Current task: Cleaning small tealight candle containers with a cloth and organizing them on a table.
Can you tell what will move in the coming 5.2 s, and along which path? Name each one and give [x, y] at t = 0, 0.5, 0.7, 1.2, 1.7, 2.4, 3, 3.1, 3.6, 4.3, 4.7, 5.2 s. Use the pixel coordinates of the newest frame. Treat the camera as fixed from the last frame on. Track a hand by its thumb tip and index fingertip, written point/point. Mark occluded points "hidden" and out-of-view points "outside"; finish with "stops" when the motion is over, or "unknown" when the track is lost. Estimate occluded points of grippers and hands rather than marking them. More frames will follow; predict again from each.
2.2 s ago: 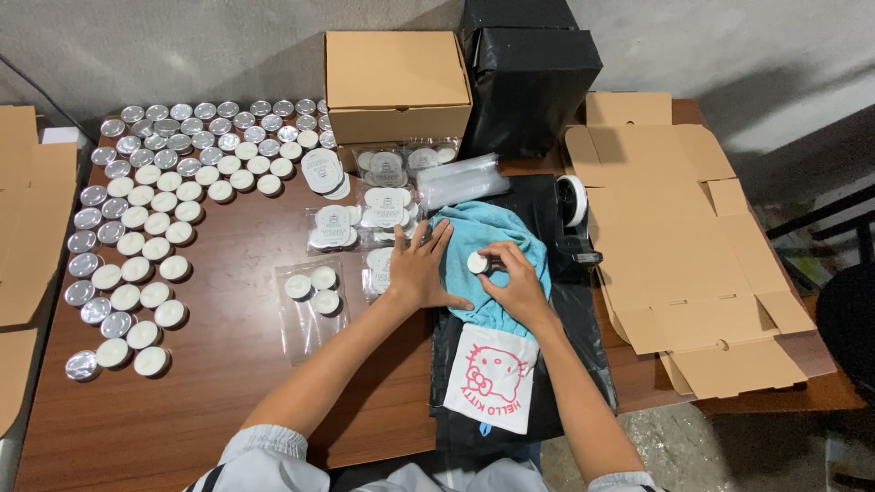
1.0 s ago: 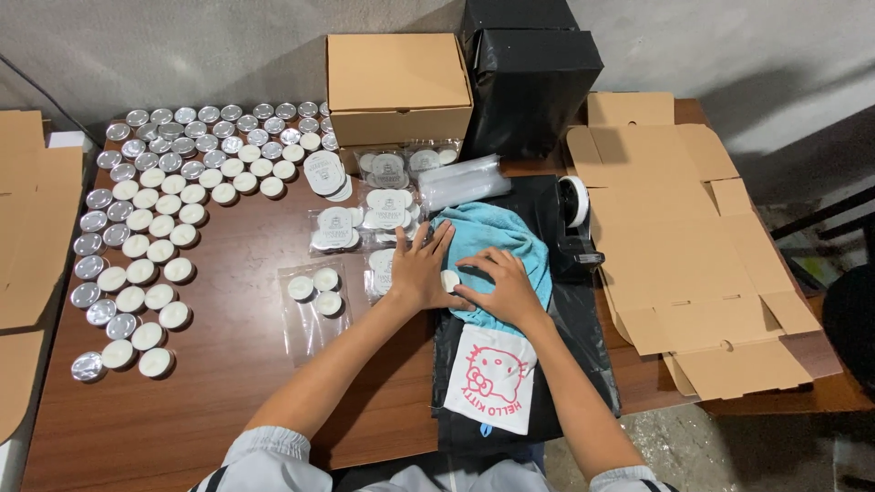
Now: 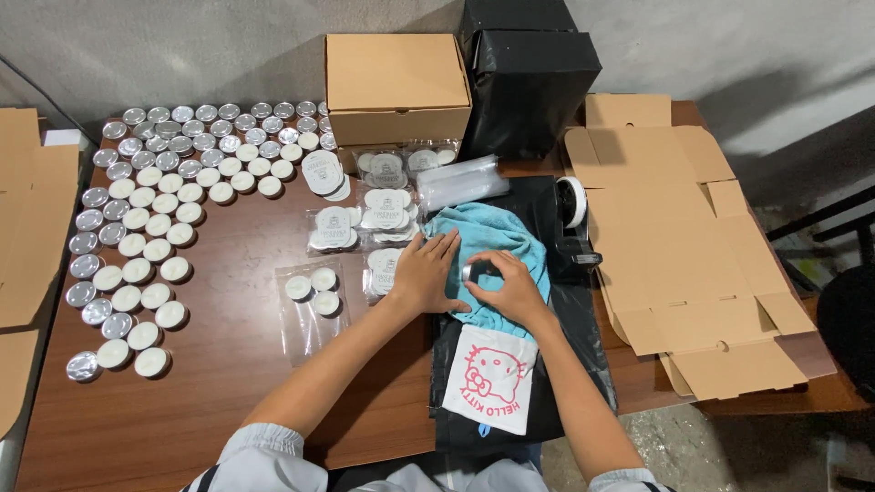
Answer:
white tealight candle: [468, 273] [474, 267] [476, 267] [470, 268] [480, 267] [477, 272] [478, 251] [475, 260] [467, 266] [473, 270] [471, 282] [478, 265]
right hand: [466, 283]/[467, 263] [467, 277]/[473, 271] [470, 277]/[472, 262] [465, 279]/[466, 255] [480, 280]/[481, 253] [474, 284]/[471, 273] [479, 268]/[479, 243] [475, 271]/[481, 252] [466, 281]/[471, 258] [473, 282]/[473, 261] [465, 295]/[464, 269] [473, 274]/[470, 253]

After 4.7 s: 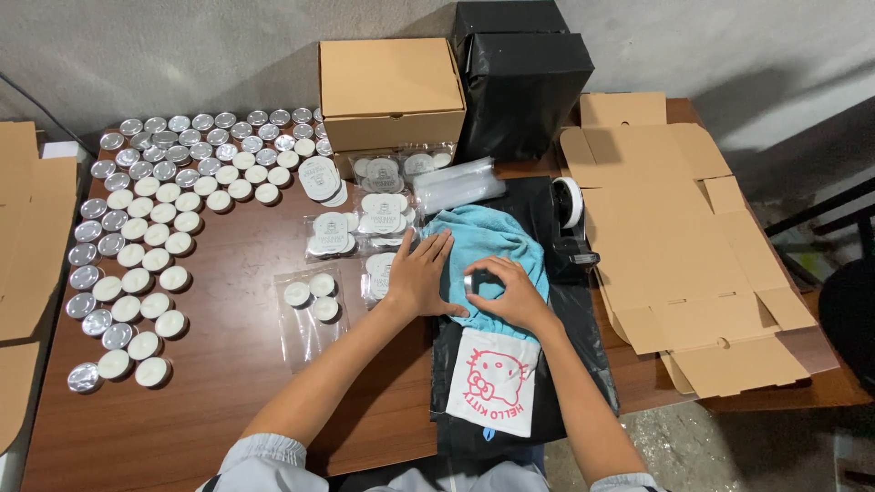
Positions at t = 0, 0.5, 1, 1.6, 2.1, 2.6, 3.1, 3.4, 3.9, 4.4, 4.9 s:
white tealight candle: [469, 284] [476, 266] [472, 266] [475, 278] [480, 261] [472, 276] [472, 280] [470, 283] [469, 274] [477, 270] [467, 284]
right hand: [463, 297]/[462, 271] [471, 276]/[467, 254] [467, 276]/[469, 257] [478, 288]/[472, 265] [478, 274]/[484, 251] [469, 287]/[468, 266] [472, 298]/[475, 269] [467, 293]/[471, 275] [464, 283]/[462, 264] [476, 282]/[474, 256] [477, 288]/[467, 269]

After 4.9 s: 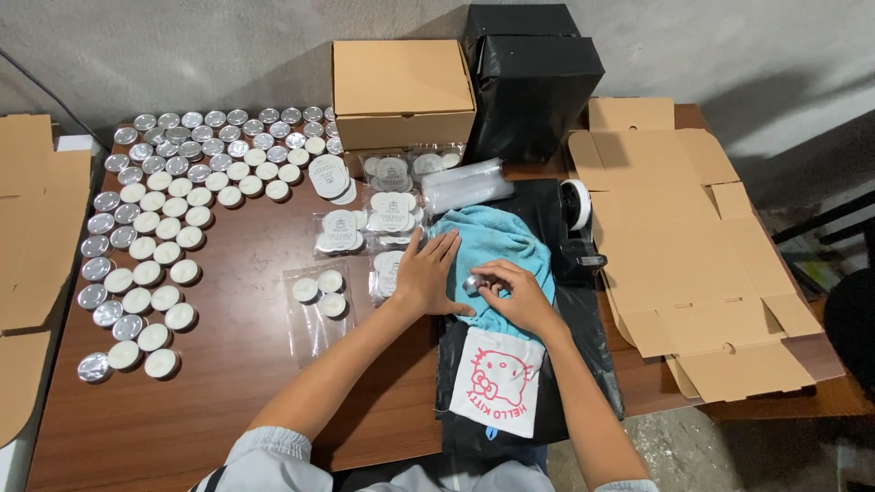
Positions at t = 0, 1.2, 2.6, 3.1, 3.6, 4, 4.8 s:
white tealight candle: [473, 284] [477, 274] [490, 259] [378, 341] [333, 369] [337, 348] [323, 337]
left hand: [474, 314]/[458, 240] [476, 317]/[458, 240] [460, 335]/[454, 281] [301, 362]/[290, 341] [304, 359]/[301, 351] stops
right hand: [483, 289]/[473, 269] [477, 285]/[478, 276] [482, 267]/[487, 255] [377, 364]/[370, 336] [326, 393]/[331, 365] [332, 367]/[341, 346] [341, 367]/[338, 345]

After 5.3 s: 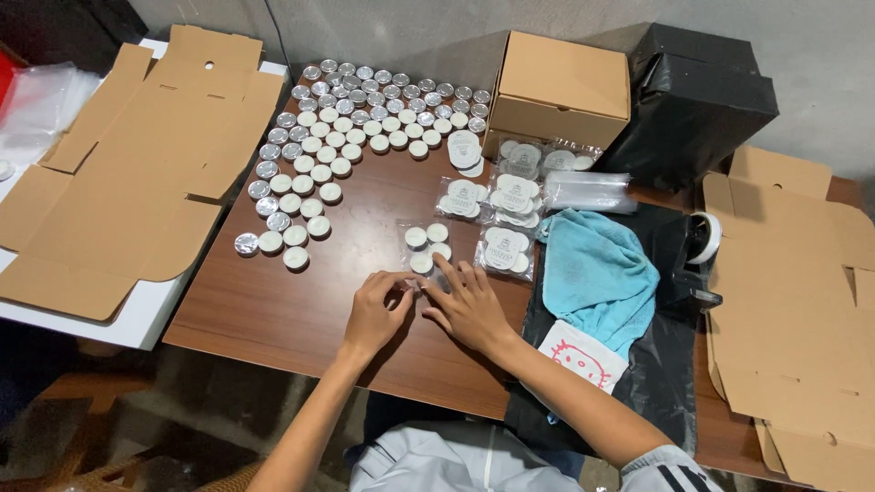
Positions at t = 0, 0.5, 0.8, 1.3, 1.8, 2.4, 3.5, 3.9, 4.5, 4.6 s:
round white paper label: [463, 148] [463, 148] [463, 148] [463, 148] [460, 145] [461, 147] [460, 301] [435, 315] [425, 255] [425, 250]
left hand: [411, 290]/[415, 278] [414, 291]/[416, 289] [414, 292]/[414, 288] [396, 268]/[395, 253] [414, 291]/[407, 267] [413, 291]/[407, 269] [424, 311]/[422, 280] [412, 292]/[412, 289] stops
right hand: [422, 309]/[420, 278] [419, 312]/[421, 273] [421, 312]/[427, 272] [467, 257]/[464, 248] [455, 170]/[465, 160] [464, 168]/[471, 164] [478, 304]/[465, 301] [446, 319]/[442, 317] [436, 278]/[438, 280] [437, 278]/[435, 273]

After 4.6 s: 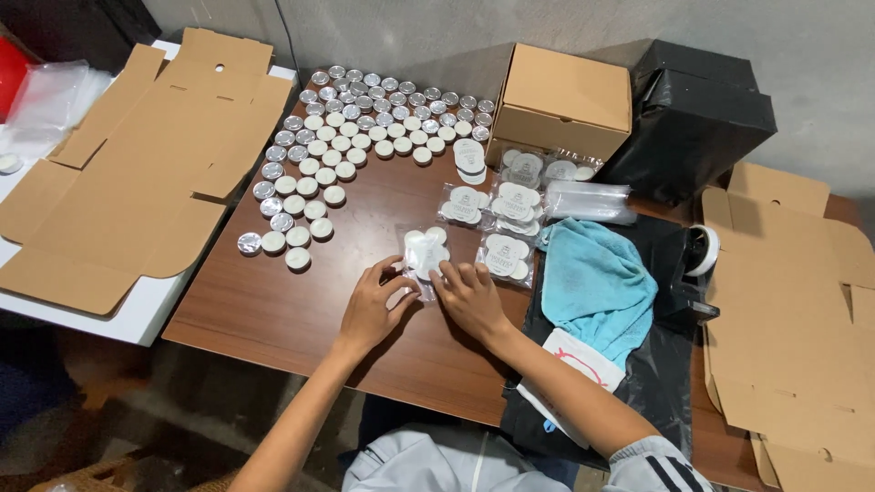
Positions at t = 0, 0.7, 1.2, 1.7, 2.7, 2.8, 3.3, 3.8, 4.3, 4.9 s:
clear plastic bag of tealights: [427, 260] [426, 258] [428, 259] [426, 259] [460, 318] [465, 321] [484, 317] [494, 312] [494, 321] [502, 314]
left hand: [417, 294]/[415, 289] [417, 293]/[416, 292] [418, 296]/[414, 288] [420, 299]/[418, 265] [439, 279]/[440, 276] [445, 280]/[446, 275] [468, 295]/[473, 278] [479, 288]/[481, 270] [471, 299]/[482, 301] [484, 326]/[493, 306]
right hand: [438, 282]/[436, 277] [424, 301]/[433, 266] [447, 293]/[453, 288] [452, 267]/[440, 252] [487, 291]/[481, 285] [493, 290]/[487, 284] [514, 293]/[511, 276] [523, 299]/[527, 273] [513, 333]/[509, 315] [511, 336]/[516, 311]

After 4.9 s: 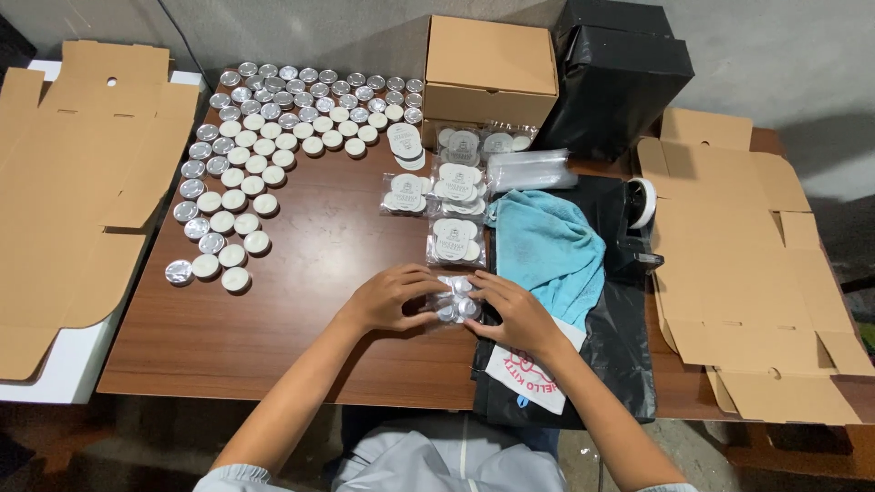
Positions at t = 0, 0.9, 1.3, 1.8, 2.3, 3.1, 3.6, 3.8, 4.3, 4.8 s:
clear plastic bag of tealights: [455, 301] [452, 296] [452, 296] [470, 294] [478, 294] [484, 293] [492, 293] [499, 291] [548, 274] [548, 274]
left hand: [439, 316]/[445, 294] [439, 310]/[444, 296] [436, 310]/[443, 293] [439, 314]/[447, 297] [439, 314]/[449, 297] [443, 313]/[451, 296] [444, 313]/[452, 294] [445, 312]/[453, 294] [549, 282]/[560, 267] [632, 275]/[649, 259]
right hand: [467, 321]/[468, 295] [473, 312]/[464, 293] [476, 312]/[467, 298] [671, 268]/[674, 265] [649, 251]/[651, 259] [656, 246]/[652, 257] [648, 266]/[640, 273] stops

